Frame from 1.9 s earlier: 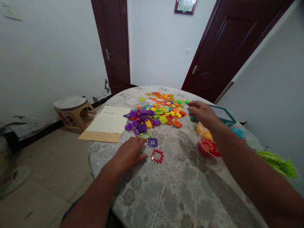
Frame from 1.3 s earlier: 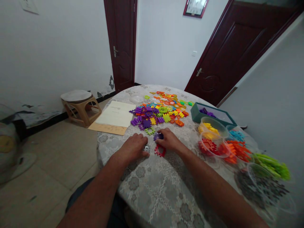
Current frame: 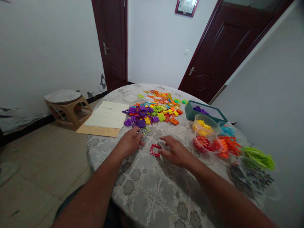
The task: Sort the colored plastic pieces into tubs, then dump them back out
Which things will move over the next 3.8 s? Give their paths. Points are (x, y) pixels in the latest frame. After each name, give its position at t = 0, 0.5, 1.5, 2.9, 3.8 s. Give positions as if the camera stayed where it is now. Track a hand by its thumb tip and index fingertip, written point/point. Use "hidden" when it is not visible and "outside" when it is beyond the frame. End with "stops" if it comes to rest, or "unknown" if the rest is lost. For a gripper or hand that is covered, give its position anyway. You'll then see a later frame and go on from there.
red square frame piece: (155, 150) (180, 137) hidden hidden hidden
gray frame piece: (142, 138) (146, 139) (166, 147) hidden hidden
left hand: (143, 135)/(143, 134) (145, 137)/(145, 137) (163, 147)/(161, 144) (151, 141)/(152, 141) (131, 109)/(128, 106)
right hand: (160, 149)/(158, 139) (180, 143)/(179, 132) (171, 148)/(167, 144) unknown

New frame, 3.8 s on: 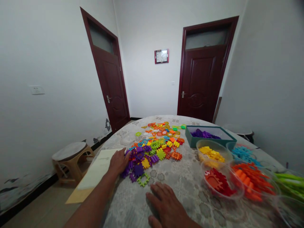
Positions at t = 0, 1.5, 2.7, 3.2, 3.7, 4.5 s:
bunch of purple plastic pieces: hidden (147, 181) (166, 174) (177, 177) (184, 185) (178, 192)
left hand: (130, 152)/(127, 149) (142, 165)/(141, 166) (154, 201)/(152, 180) (159, 204)/(158, 185) (150, 201)/(149, 184) (150, 196)/(152, 196)
right hand: (154, 221)/(146, 195) (158, 203)/(155, 185) (169, 184)/(166, 172) (176, 174)/(173, 168) (182, 183)/(181, 175) (180, 183)/(175, 180)

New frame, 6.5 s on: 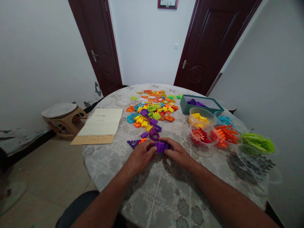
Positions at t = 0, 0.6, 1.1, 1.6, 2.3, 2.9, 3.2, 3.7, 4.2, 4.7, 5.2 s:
bunch of purple plastic pieces: (161, 147) (167, 145) (201, 101) hidden hidden hidden hidden hidden hidden hidden hidden
bunch of purple plastic pieces: hidden (150, 145) (150, 145) (150, 145) (152, 146) (153, 144) (160, 143) (159, 144) (162, 144) (165, 142) (158, 139)
left hand: (157, 148)/(159, 148) (140, 137)/(140, 136) (132, 139)/(133, 136) (131, 142)/(133, 137) (131, 148)/(133, 143) (147, 147)/(150, 146) (151, 151)/(152, 143) (152, 151)/(151, 143) (159, 152)/(161, 144) (155, 145)/(157, 137) (154, 138)/(153, 132)
right hand: (164, 152)/(157, 140) (164, 150)/(161, 137) (196, 94)/(198, 94) unknown

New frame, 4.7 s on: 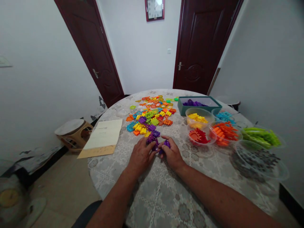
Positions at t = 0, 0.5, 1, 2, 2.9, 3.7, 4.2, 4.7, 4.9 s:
bunch of purple plastic pieces: (164, 146) (158, 144) (156, 148) (158, 148) (158, 148) (189, 101) hidden hidden hidden
orange ridged piece: (142, 149) (145, 148) (147, 149) (142, 152) (141, 140) (146, 143) (148, 143) (173, 130) (210, 126)
left hand: (154, 151)/(156, 142) (151, 144)/(151, 138) (156, 148)/(153, 145) (143, 156)/(144, 148) (147, 142)/(141, 136) (150, 144)/(147, 139) (151, 146)/(146, 136) (148, 143)/(147, 138) (145, 144)/(145, 140)
right hand: (162, 145)/(161, 137) (162, 142)/(161, 134) (161, 141)/(157, 140) (161, 140)/(159, 138) (158, 143)/(155, 140) (187, 88)/(188, 89) (156, 129)/(154, 126) (174, 129)/(173, 127) (211, 128)/(208, 126)

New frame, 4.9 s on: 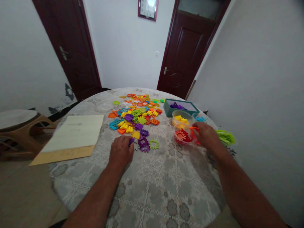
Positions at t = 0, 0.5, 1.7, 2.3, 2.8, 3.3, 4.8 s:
lime green square frame piece: (154, 145) (154, 145) (153, 146) (154, 148) (156, 147) (206, 126) hidden
gray frame piece: (135, 146) (135, 146) (135, 146) (135, 146) (134, 146) (132, 146) (152, 149)
left hand: (132, 144)/(132, 140) (129, 144)/(130, 141) (128, 145)/(129, 141) (128, 145)/(128, 137) (132, 145)/(133, 140) (133, 146)/(131, 139) (149, 156)/(148, 143)
right hand: (194, 130)/(191, 128) (201, 132)/(199, 132) (158, 149)/(154, 146) (155, 147)/(154, 145) (157, 151)/(154, 139) (204, 128)/(204, 120) (155, 150)/(152, 143)

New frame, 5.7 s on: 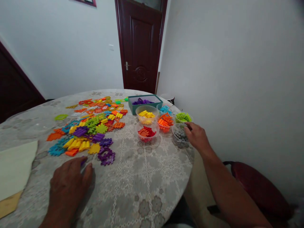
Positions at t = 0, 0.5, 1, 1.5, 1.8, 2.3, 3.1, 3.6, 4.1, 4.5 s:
stack of purple gear pieces: (106, 156) (106, 156) (106, 160) (103, 159) (97, 163) (96, 162) (82, 164) (80, 166) (78, 166) (77, 165)
dark purple plastic piece: (106, 142) (106, 142) (106, 142) (106, 142) (106, 142) (106, 142) (107, 146) (107, 151) (104, 156) (106, 147)
left hand: (91, 166)/(88, 158) (92, 165)/(87, 160) (89, 169)/(92, 162) (98, 167)/(98, 155) (97, 167)/(101, 155) (99, 168)/(90, 152) (81, 168)/(74, 156) (80, 167)/(77, 158) (78, 168)/(74, 158) (78, 165)/(75, 157)
right hand: (186, 127)/(184, 124) (156, 149)/(150, 144) (108, 166)/(106, 157) (107, 165)/(103, 162) (102, 172)/(99, 167) (103, 172)/(101, 169) (109, 150)/(107, 141) (106, 156)/(106, 151) (106, 161)/(101, 159) (101, 155)/(104, 152)

